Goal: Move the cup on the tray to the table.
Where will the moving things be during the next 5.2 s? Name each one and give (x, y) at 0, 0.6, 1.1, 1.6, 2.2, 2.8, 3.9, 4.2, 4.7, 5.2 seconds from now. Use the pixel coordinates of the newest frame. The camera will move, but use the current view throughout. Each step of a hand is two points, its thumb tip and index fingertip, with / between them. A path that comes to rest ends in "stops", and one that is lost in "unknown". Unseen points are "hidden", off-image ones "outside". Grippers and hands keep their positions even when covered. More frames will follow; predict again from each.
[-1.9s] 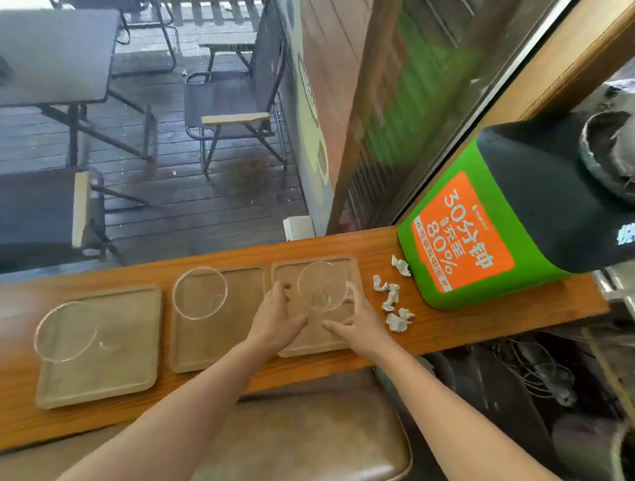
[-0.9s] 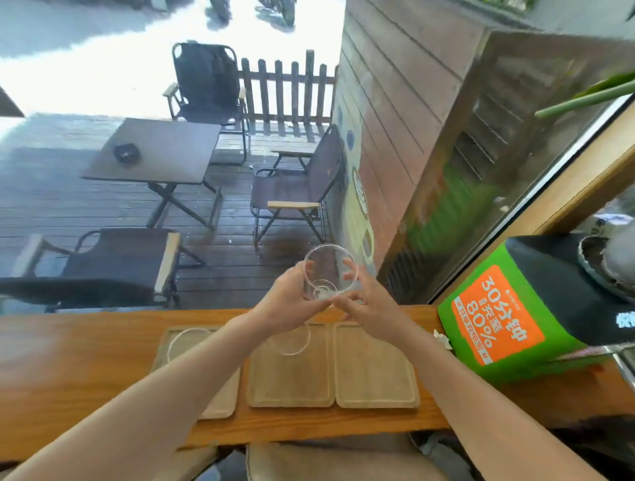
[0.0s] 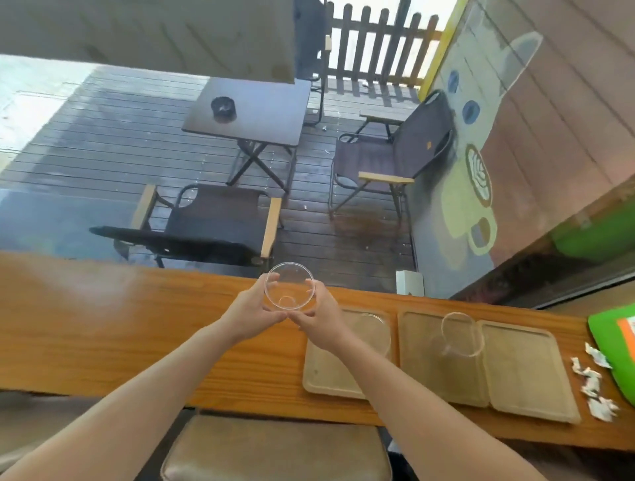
clear plastic cup: (367, 336) (367, 336) (367, 336) (367, 336) (365, 338) (360, 342) (225, 285) (230, 279) stops
left hand: (291, 314)/(282, 274) (284, 304)/(275, 276) (272, 309)/(255, 289) (319, 380)/(321, 373) (347, 360)/(337, 327) (363, 366)/(340, 327) (226, 306)/(224, 277) (228, 301)/(227, 273) (222, 312)/(220, 289) (314, 339)/(314, 331)
right hand: (285, 310)/(300, 281) (278, 299)/(292, 277) (281, 305)/(295, 289) (354, 397)/(356, 402) (367, 365)/(388, 324) (353, 367)/(365, 325) (220, 301)/(236, 283) (224, 294)/(244, 280) (240, 312)/(260, 303) (332, 343)/(334, 346)

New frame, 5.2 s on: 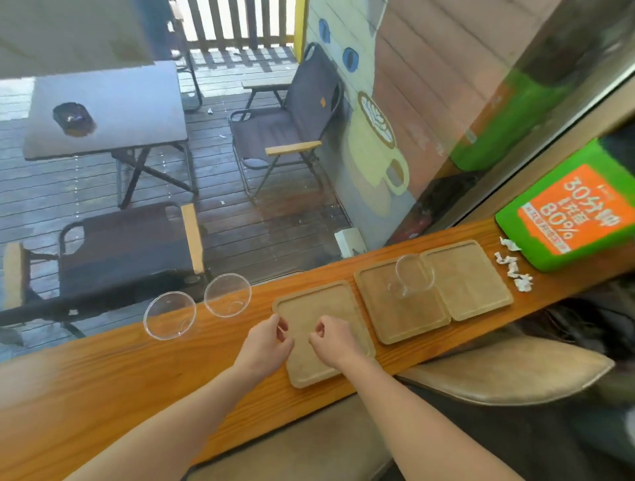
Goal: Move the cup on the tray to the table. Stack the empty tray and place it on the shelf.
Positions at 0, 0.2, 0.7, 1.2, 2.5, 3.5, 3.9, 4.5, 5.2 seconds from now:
clear plastic cup: (414, 275) (414, 275) (418, 274) (359, 276) (106, 344) (103, 342) (103, 342) (103, 342) hidden
square wooden tray: (319, 330) (319, 330) (319, 330) (319, 330) (319, 330) (319, 330) (319, 330) (333, 329) (398, 295)
left hand: (293, 337)/(290, 329) (350, 321)/(345, 313) (407, 299)/(389, 265) (362, 294)/(346, 272) (115, 365)/(90, 342) (235, 357)/(236, 353) (280, 343)/(269, 338) (298, 338)/(301, 335) (365, 293)/(360, 290)
right hand: (312, 333)/(315, 334) (376, 323)/(380, 326) (417, 299)/(428, 273) (353, 297)/(359, 269) (109, 361)/(120, 341) (297, 337)/(300, 329) (354, 327)/(363, 312) (369, 320)/(371, 311) (431, 297)/(432, 290)

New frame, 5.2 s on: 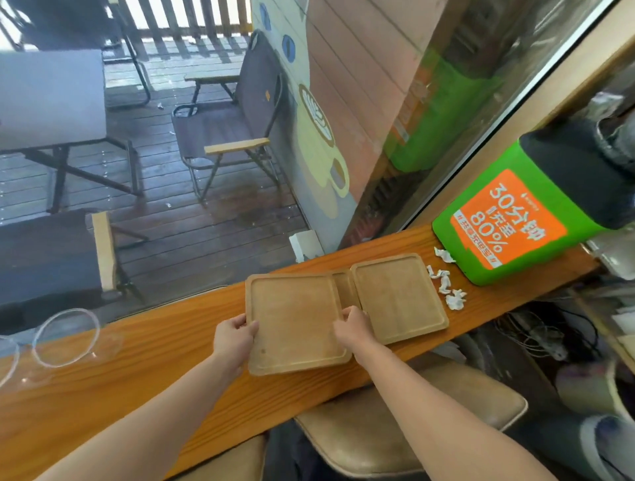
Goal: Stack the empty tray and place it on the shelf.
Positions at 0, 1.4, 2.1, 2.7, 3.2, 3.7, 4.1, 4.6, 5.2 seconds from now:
square wooden tray: (297, 322) (330, 335) (330, 335) (330, 335) hidden hidden hidden hidden hidden
square wooden tray: (399, 298) (386, 308) (391, 295) (331, 302) (319, 319) (321, 322) stops
left hand: (256, 322)/(256, 316) (394, 265)/(387, 260) (397, 245)/(397, 257) (303, 282)/(308, 280) (279, 317)/(284, 324) (279, 320)/(282, 328) (281, 321)/(281, 322) (283, 310)/(270, 311) (276, 301)/(289, 311)
right hand: (336, 322)/(343, 312) (425, 320)/(427, 328) (440, 308)/(445, 313) (379, 273)/(381, 275) (345, 287)/(354, 283) (346, 290)/(349, 289) (348, 289)/(351, 288) (350, 286)/(361, 289) (349, 298)/(345, 305)

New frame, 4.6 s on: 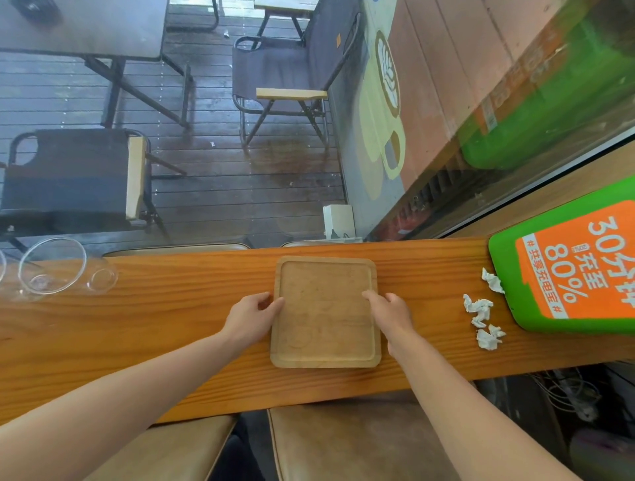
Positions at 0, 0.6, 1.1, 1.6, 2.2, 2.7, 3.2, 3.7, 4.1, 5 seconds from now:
square wooden tray: (325, 311) (323, 313) (325, 314) (342, 304) (522, 418) outside hidden outside outside outside
left hand: (282, 295)/(271, 290) (277, 283)/(290, 297) (294, 299)/(292, 308) (302, 274)/(291, 279) (486, 336)/(449, 318) outside unknown
right hand: (365, 289)/(378, 294) (359, 303)/(353, 308) (365, 310)/(368, 305) (388, 310)/(384, 308) outside/(587, 435) outside unknown

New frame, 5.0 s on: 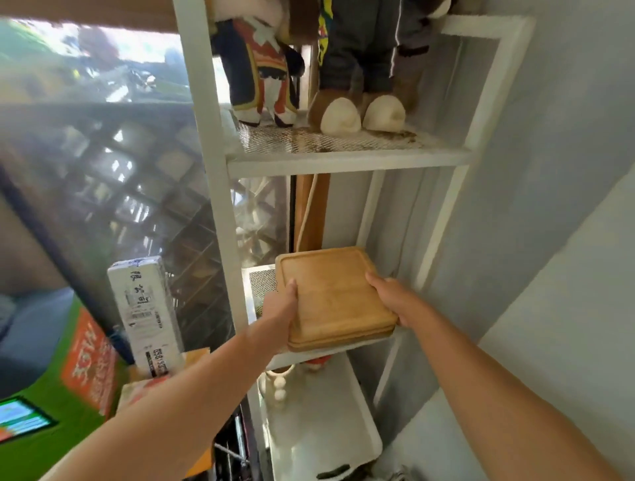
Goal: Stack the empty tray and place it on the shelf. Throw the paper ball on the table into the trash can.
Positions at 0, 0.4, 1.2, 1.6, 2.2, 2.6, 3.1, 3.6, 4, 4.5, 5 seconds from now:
square wooden tray: (334, 296) (326, 293) (320, 301) (318, 299) (307, 318) (307, 318) hidden hidden hidden hidden hidden
left hand: (293, 277)/(287, 295) (281, 292)/(284, 300) (272, 297)/(267, 304) (281, 297)/(266, 298) (208, 465)/(201, 460) outside outside outside outside outside outside
right hand: (363, 270)/(368, 285) (352, 272)/(357, 284) (345, 275)/(352, 287) (348, 280)/(361, 282) (269, 442)/(279, 463) outside outside outside outside outside outside

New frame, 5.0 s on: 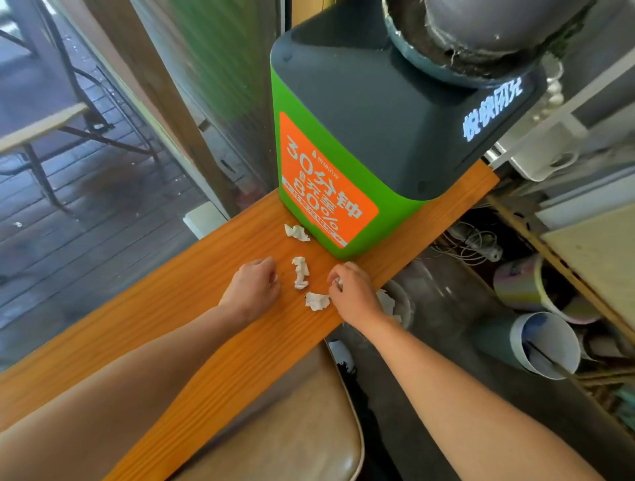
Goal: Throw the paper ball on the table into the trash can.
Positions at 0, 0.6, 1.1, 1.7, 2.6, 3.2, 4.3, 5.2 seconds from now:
crumpled white paper ball: (297, 232) (297, 232) (297, 232) (297, 232) (297, 232) (297, 232) (285, 238) hidden
crumpled white paper ball: (301, 267) (301, 267) (305, 284) (277, 291) hidden hidden hidden hidden
crumpled white paper ball: (301, 283) (301, 283) (301, 283) (301, 283) (301, 283) (299, 299) (314, 297) hidden
crumpled white paper ball: (316, 300) (316, 299) (321, 293) (330, 294) (304, 348) hidden hidden hidden
left hand: (275, 277)/(274, 281) (302, 275)/(300, 253) (301, 280)/(297, 283) (270, 289)/(262, 303) (276, 289)/(273, 286) (298, 348)/(301, 341) (294, 248)/(284, 251) (407, 338)/(400, 338)
right hand: (337, 281)/(330, 283) (313, 303)/(319, 290) (324, 293)/(326, 303) (330, 303)/(330, 301) (303, 282)/(300, 292) (310, 284)/(314, 293) (321, 301)/(319, 298) (460, 356)/(462, 361)

